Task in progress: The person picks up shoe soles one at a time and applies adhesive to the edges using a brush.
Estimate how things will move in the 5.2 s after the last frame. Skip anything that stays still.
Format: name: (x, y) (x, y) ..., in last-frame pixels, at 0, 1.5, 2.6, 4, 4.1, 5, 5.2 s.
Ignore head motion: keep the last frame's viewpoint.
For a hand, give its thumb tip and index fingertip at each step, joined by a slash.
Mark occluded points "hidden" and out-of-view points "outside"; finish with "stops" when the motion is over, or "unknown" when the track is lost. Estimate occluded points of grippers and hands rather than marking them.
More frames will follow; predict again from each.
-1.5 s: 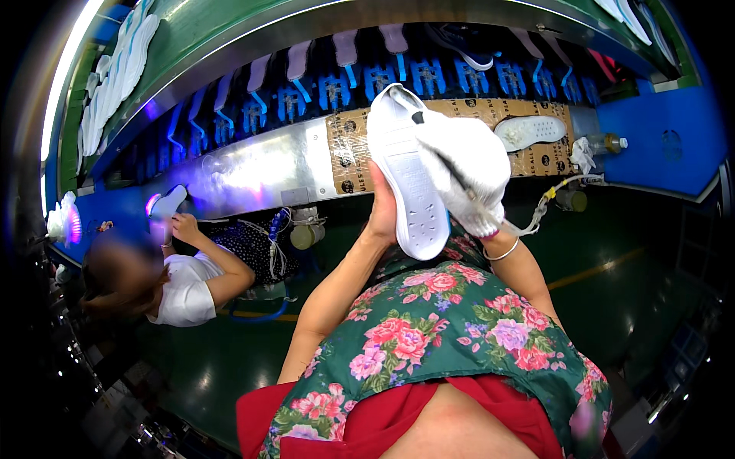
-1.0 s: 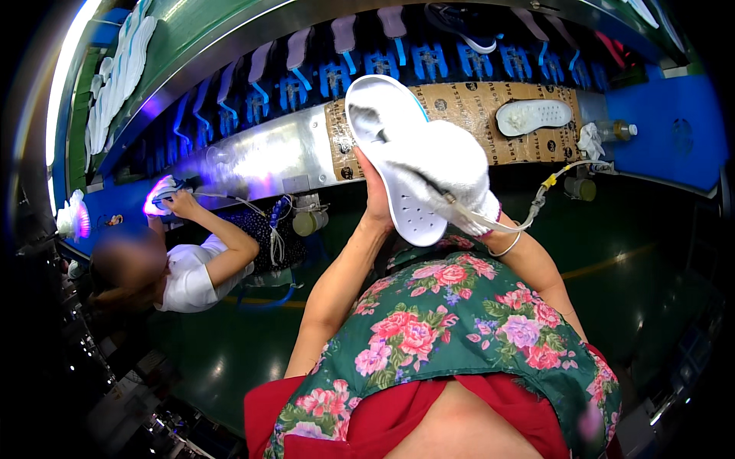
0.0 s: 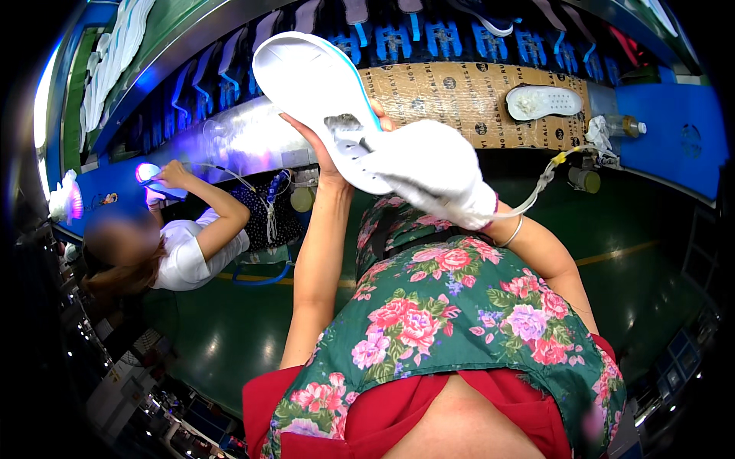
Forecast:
glue brush with feed tube: (377, 149) (376, 179) (416, 118) (390, 73) (400, 61) (384, 96) (399, 82)
white shoe sole with blue stripe: (327, 110) (367, 87) (376, 110) (374, 89) (390, 90) (377, 68) (363, 65)
left hand: (279, 121)/(369, 101) (315, 64)/(397, 75) (343, 75)/(404, 91) (349, 105)/(398, 78) (365, 105)/(410, 80) (349, 88)/(415, 67) (330, 80)/(386, 52)
right hand: (388, 173)/(373, 158) (387, 203)/(366, 194) (428, 127)/(423, 109) (417, 131)/(407, 95) (414, 129)/(407, 86) (413, 125)/(407, 99) (415, 119)/(408, 93)

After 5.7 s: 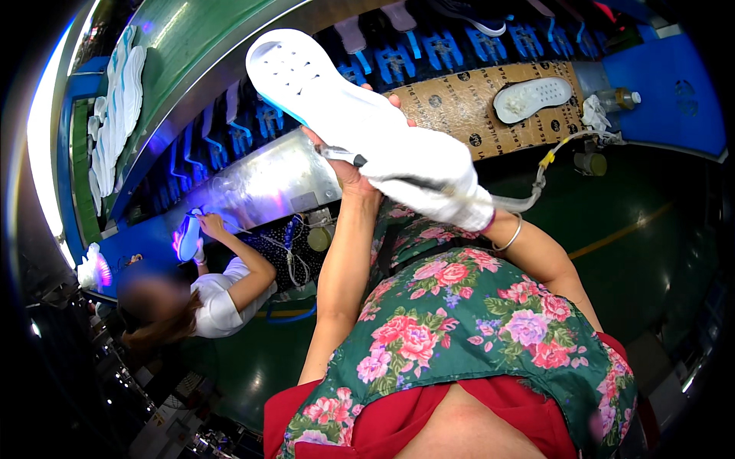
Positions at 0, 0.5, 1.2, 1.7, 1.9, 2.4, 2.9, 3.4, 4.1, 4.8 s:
glue brush with feed tube: (364, 162) (377, 158) (379, 190) (384, 199) (382, 210) (369, 196) (393, 159) (377, 183) (454, 160) (440, 159)
white shoe sole with blue stripe: (325, 101) (328, 97) (356, 97) (397, 111) (395, 119) (364, 110) (368, 118) (360, 129) (255, 127) outside
left hand: (298, 129)/(363, 85) (292, 130)/(369, 92) (280, 121)/(380, 91) (314, 106)/(393, 94) (302, 116)/(387, 98) (288, 120)/(382, 95) (316, 123)/(370, 100) (316, 144)/(368, 116) (213, 163)/(287, 93) outside
right hand: (386, 178)/(372, 161) (395, 181)/(381, 167) (392, 210)/(379, 209) (401, 223)/(382, 219) (403, 231)/(391, 222) (388, 215)/(380, 205) (409, 170)/(401, 157) (396, 201)/(381, 192) (468, 164)/(466, 148) (452, 162)/(449, 150)

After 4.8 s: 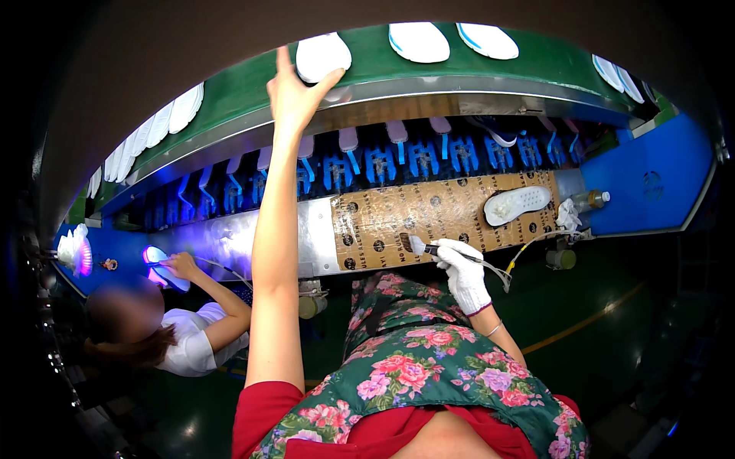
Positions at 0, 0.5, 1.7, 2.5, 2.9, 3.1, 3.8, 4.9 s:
glue brush with feed tube: (433, 249) (428, 252) (371, 257) (389, 222) (396, 241) (380, 244) (365, 268) (361, 295)
white shoe sole with blue stripe: (323, 56) (332, 42) stops
white shoe sole with blue stripe: (186, 107) (186, 107) (367, 285) (382, 266) (389, 262) (385, 258) (356, 246) (325, 225)
left hand: (340, 73)/(284, 44) (284, 57)/(250, 41) (341, 236)/(349, 225) (331, 254)/(396, 232) (341, 251)/(399, 220) (341, 247)/(386, 220) (312, 243)/(363, 218) (276, 220)/(339, 209)
right hand: (443, 252)/(441, 243) (436, 253)/(435, 244) (388, 264)/(380, 251) (403, 244)/(396, 226) (411, 258)/(407, 242) (403, 274)/(391, 258) (383, 288)/(372, 276) (373, 307)/(362, 302)

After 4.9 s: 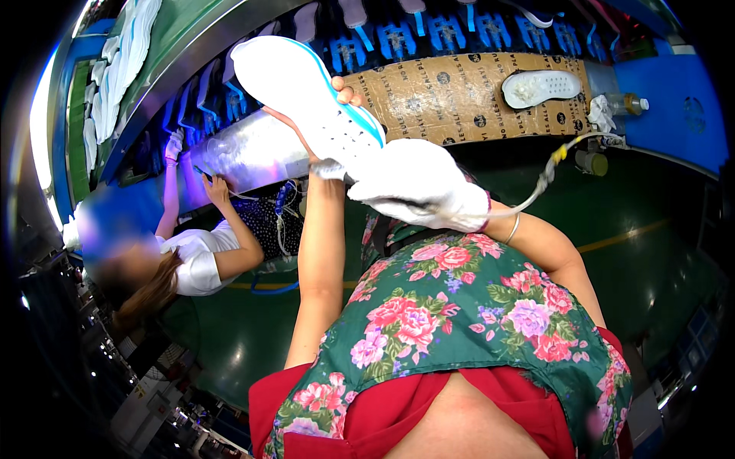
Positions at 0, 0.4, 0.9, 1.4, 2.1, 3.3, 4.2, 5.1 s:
glue brush with feed tube: (356, 180) (354, 189) (354, 188) (364, 171) (407, 87) (364, 74) (356, 108) (349, 145)
white shoe sole with blue stripe: (308, 103) (316, 91) (345, 89) (384, 109) (371, 99) (365, 101) (344, 73) (312, 72)
left hand: (260, 113)/(327, 85) (261, 90)/(341, 65) (289, 67)/(379, 67) (376, 65)/(396, 81) (359, 76)/(404, 77) (335, 123)/(387, 82) (307, 109)/(369, 60) (280, 99)/(360, 57)
right hand: (373, 194)/(356, 189) (377, 207)/(364, 200) (376, 203)/(362, 198) (375, 195)/(359, 190) (424, 97)/(418, 78) (392, 117)/(380, 95) (385, 134)/(374, 108) (371, 168)/(353, 155)

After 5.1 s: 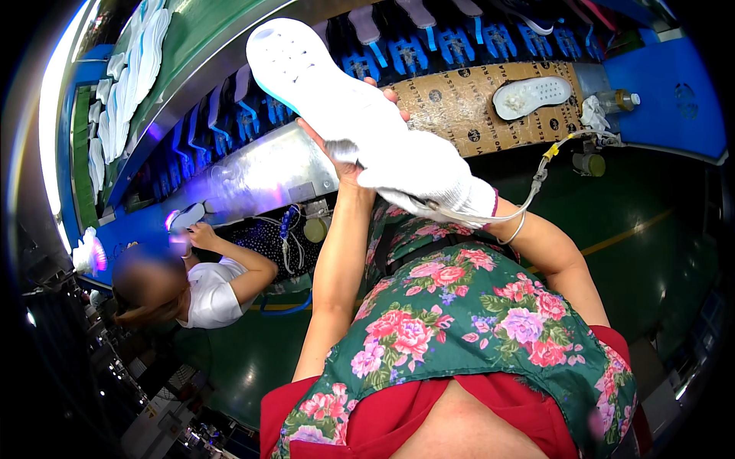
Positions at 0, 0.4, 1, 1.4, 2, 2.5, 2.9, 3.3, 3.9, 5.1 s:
glue brush with feed tube: (363, 165) (365, 189) (384, 177) (382, 189) (431, 47) (478, 131) (454, 137) (437, 140) (422, 133) (332, 146)
white shoe sole with blue stripe: (324, 98) (331, 92) (371, 87) (385, 88) (391, 115) (301, 105) outside outside outside hidden
white shoe sole with blue stripe: hidden hidden hidden hidden (141, 52) (141, 52) (141, 52) (141, 52) (135, 91) (318, 179)
left hand: (293, 124)/(366, 81) (292, 122)/(357, 78) (293, 94)/(385, 74) (305, 88)/(389, 77) (340, 117)/(403, 105) (249, 172)/(317, 88) outside outside (156, 109)/(145, 111) (293, 165)/(364, 142)
right hand: (383, 185)/(367, 174) (387, 196)/(374, 186) (402, 201)/(384, 195) (402, 210)/(387, 207) (435, 83)/(428, 65) (495, 139)/(492, 122) (469, 141)/(464, 127) (450, 142)/(447, 131) (434, 131)/(431, 119) (353, 156)/(344, 140)

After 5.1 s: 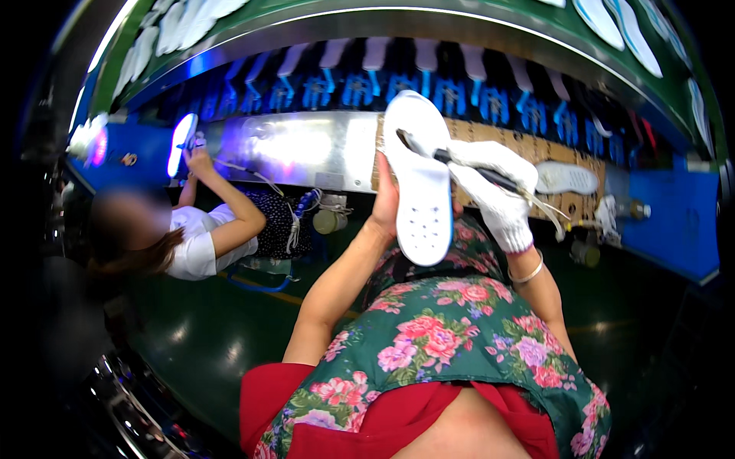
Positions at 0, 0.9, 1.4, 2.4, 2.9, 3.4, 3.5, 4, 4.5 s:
glue brush with feed tube: (444, 156) (425, 161) (432, 169) (426, 191) (419, 211) (421, 204) (421, 205) (485, 159) (469, 182)
white shoe sole with blue stripe: (420, 178) (425, 164) (405, 152) (397, 126) (433, 134) (448, 167) (449, 162) (450, 160) (456, 155)
left hand: (372, 153)/(448, 163) (379, 143)/(425, 130) (353, 136)/(419, 127) (340, 111)/(414, 117) (376, 93)/(449, 119) (452, 133)/(445, 144) (462, 132)/(450, 146) (446, 146)/(462, 143) (397, 158)/(438, 137)
right hand: (458, 173)/(457, 156) (441, 187)/(435, 167) (436, 203)/(430, 188) (430, 220)/(424, 208) (421, 232)/(409, 222) (423, 231)/(418, 223) (429, 229)/(424, 220) (495, 169)/(495, 154) (478, 206)/(479, 191)

